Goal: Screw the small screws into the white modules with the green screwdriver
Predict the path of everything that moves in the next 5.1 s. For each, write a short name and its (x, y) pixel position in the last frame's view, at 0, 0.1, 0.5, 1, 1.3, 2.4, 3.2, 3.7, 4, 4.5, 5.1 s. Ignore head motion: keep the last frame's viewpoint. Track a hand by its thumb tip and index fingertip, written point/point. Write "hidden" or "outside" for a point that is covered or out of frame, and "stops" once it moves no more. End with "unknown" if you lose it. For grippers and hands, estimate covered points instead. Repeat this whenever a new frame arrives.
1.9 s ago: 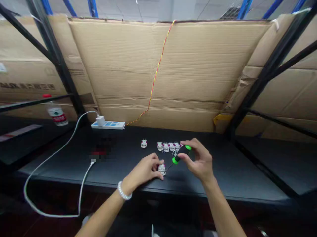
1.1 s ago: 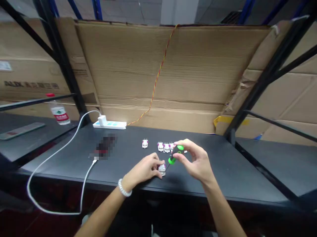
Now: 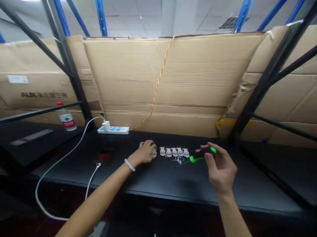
green and black screwdriver: (197, 158) (197, 157) (202, 157) (208, 158) stops
white and pink module: (162, 151) (162, 151) (162, 151) (162, 153) (162, 172) (166, 177) stops
small metal screw: hidden hidden hidden hidden hidden hidden (160, 153) (164, 172) (164, 175) hidden hidden
left hand: (153, 157)/(157, 152) (152, 155)/(156, 149) (150, 153)/(154, 146) (162, 160)/(165, 153) (161, 179)/(166, 169) (165, 160)/(165, 161) (159, 155)/(161, 158) (164, 177)/(164, 179) (163, 177)/(165, 180) (166, 178)/(168, 181) (164, 178)/(166, 183)
right hand: (205, 153)/(208, 145) (205, 153)/(207, 145) (210, 150)/(211, 143) (219, 150)/(217, 145) (217, 151)/(215, 145) stops

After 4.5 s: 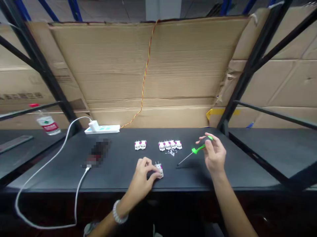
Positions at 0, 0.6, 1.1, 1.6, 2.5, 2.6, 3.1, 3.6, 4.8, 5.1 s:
green and black screwdriver: (198, 149) (197, 149) (197, 149) (197, 150) (174, 152) (174, 152) (172, 152) (172, 152) (166, 154) (160, 154)
left hand: (159, 172)/(161, 175) (158, 172)/(160, 177) (155, 171)/(157, 175) (154, 171)/(156, 175) (157, 176)/(162, 162) (158, 176)/(162, 165) (159, 175)/(162, 166) (158, 174)/(161, 173) (156, 173)/(159, 174) (157, 174)/(160, 171)
right hand: (206, 140)/(205, 135) (206, 140)/(205, 135) (205, 140)/(205, 135) (205, 141)/(205, 135) (181, 146)/(181, 137) (180, 145)/(181, 137) (177, 146)/(178, 136) (177, 146)/(177, 137) (168, 150)/(168, 138) (163, 149)/(158, 138)

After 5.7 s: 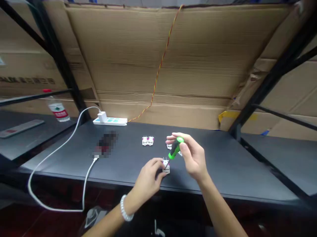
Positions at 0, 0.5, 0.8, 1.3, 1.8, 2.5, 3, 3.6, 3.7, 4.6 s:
right hand: (181, 142)/(172, 135) (179, 144)/(172, 131) (177, 146)/(172, 134) (177, 147)/(172, 135) (176, 150)/(174, 137) (177, 149)/(171, 134) (177, 148)/(170, 135) (172, 153)/(170, 138) (174, 153)/(170, 138) (180, 149)/(174, 139)

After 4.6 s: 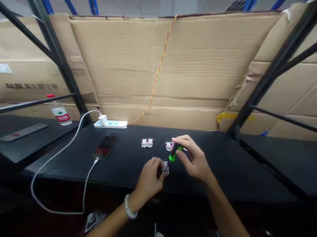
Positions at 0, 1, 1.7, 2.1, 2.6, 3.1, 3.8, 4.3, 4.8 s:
right hand: (178, 150)/(171, 140) (178, 151)/(179, 142) (177, 151)/(177, 138) (175, 152)/(173, 142) (176, 150)/(177, 142) (180, 151)/(173, 137) (172, 155)/(171, 142) (172, 153)/(173, 143) (172, 153)/(171, 144)

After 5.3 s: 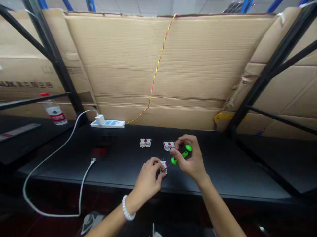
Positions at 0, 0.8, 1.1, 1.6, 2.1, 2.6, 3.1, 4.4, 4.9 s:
green and black screwdriver: (178, 157) (170, 154) (169, 156) (169, 158) (169, 158) (169, 159) (169, 157) (171, 156) (168, 156)
right hand: (171, 149)/(177, 141) (164, 152)/(163, 140) (177, 152)/(164, 139) (174, 155)/(164, 145) (169, 158)/(163, 147) (171, 159)/(163, 147) (165, 154)/(165, 144) (164, 149)/(171, 144) (165, 154)/(164, 146)

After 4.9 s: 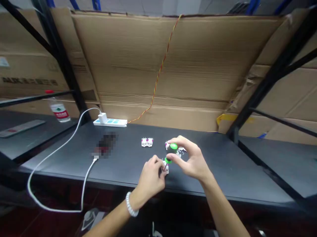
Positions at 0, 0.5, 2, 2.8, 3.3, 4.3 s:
right hand: (167, 154)/(167, 145) (177, 151)/(167, 141) (168, 151)/(172, 143) (170, 150)/(170, 146) (171, 143)/(175, 149) (178, 149)/(169, 136)

